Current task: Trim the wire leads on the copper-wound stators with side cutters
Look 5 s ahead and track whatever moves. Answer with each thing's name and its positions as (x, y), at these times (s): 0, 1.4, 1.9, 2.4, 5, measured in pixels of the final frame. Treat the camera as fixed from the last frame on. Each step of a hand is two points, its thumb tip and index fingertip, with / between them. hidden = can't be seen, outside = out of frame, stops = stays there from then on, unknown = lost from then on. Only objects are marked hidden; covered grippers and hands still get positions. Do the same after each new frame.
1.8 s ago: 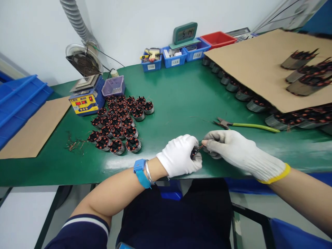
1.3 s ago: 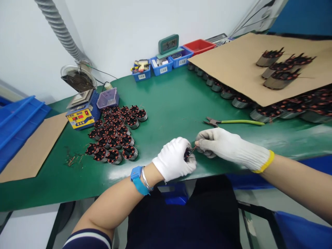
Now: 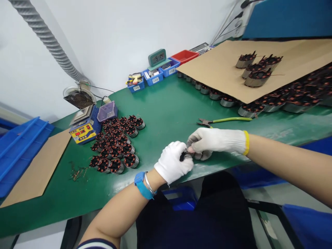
green-handled side cutters: (215, 122) (215, 122) (215, 122) (215, 122) (194, 156)
copper-wound stator: (184, 156) (186, 156) (181, 146) (179, 152) (167, 146)
left hand: (187, 155)/(183, 155) (202, 184)/(182, 168) (191, 169)/(185, 140) (188, 156)/(186, 140) (170, 143)/(173, 142)
right hand: (185, 152)/(189, 150) (189, 150)/(203, 157) (193, 144)/(203, 158) (184, 146)/(197, 155) (189, 157)/(178, 148)

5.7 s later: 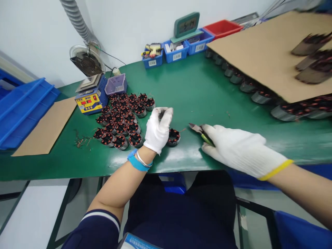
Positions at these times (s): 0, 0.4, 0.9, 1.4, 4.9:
green-handled side cutters: (230, 128) (241, 116) stops
copper-wound stator: (173, 137) (169, 138) (316, 67) (310, 72) (310, 72)
copper-wound stator: (135, 140) (135, 140) (135, 140) (135, 140) (173, 148)
left hand: (168, 107)/(169, 111) (159, 105)/(161, 108) (175, 109)/(173, 111) (178, 111)/(176, 111) (174, 150)/(171, 147)

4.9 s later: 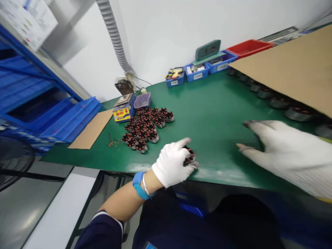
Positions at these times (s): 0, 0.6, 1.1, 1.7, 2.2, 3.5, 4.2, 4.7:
copper-wound stator: (188, 157) (208, 154) (221, 167) (210, 158) (215, 159) (216, 161) (210, 160) (213, 163)
left hand: (190, 160)/(186, 156) (223, 168)/(214, 132) (229, 172)/(226, 138) (221, 173)/(216, 130) (228, 175)/(213, 130) (223, 181)/(220, 155) (219, 167)/(218, 161) (218, 165)/(217, 163)

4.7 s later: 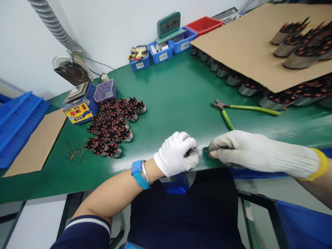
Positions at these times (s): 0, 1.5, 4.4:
green-handled side cutters: (232, 111) (232, 111) (204, 128)
copper-wound stator: (190, 152) (186, 135) (169, 133)
left hand: (194, 151)/(193, 149) (194, 145)/(189, 134) (176, 131)/(174, 128)
right hand: (206, 151)/(220, 158) (192, 143)/(205, 148) (200, 130)/(199, 108)

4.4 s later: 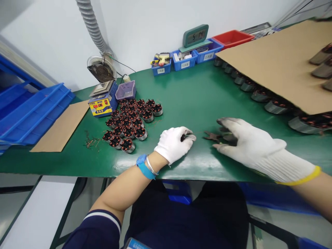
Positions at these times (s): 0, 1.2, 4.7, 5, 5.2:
green-handled side cutters: (223, 139) (233, 161) (243, 126) stops
copper-wound stator: (184, 138) (182, 137) (233, 110) stops
copper-wound stator: (140, 133) (140, 133) (197, 146) (203, 156) (202, 155)
left hand: (192, 138)/(190, 134) (187, 136)/(189, 138) (203, 154)/(201, 126) (205, 165)/(208, 134) (203, 164)/(207, 132)
right hand: (217, 140)/(218, 119) (223, 158)/(204, 140) (208, 139)/(207, 139) (206, 148)/(222, 155) (208, 148)/(223, 157)

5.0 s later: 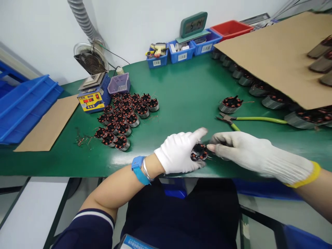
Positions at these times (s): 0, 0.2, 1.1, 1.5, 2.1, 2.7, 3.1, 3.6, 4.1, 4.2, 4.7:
copper-wound stator: (199, 152) (198, 152) (193, 146) (197, 148) (194, 146) (193, 147) (194, 147) (196, 150) stops
left hand: (201, 162)/(206, 130) (200, 160)/(204, 128) (203, 158)/(193, 123) (205, 159)/(188, 114) (206, 161)/(193, 118) (200, 161)/(193, 122) (205, 154)/(202, 141) (201, 154)/(200, 147) (201, 151)/(200, 147) stops
right hand: (203, 144)/(219, 152) (205, 145)/(219, 153) (205, 139)/(204, 142) (202, 136)/(196, 134) (221, 135)/(225, 133) (203, 147)/(207, 154) (203, 145)/(215, 154) (205, 142)/(216, 151) unknown

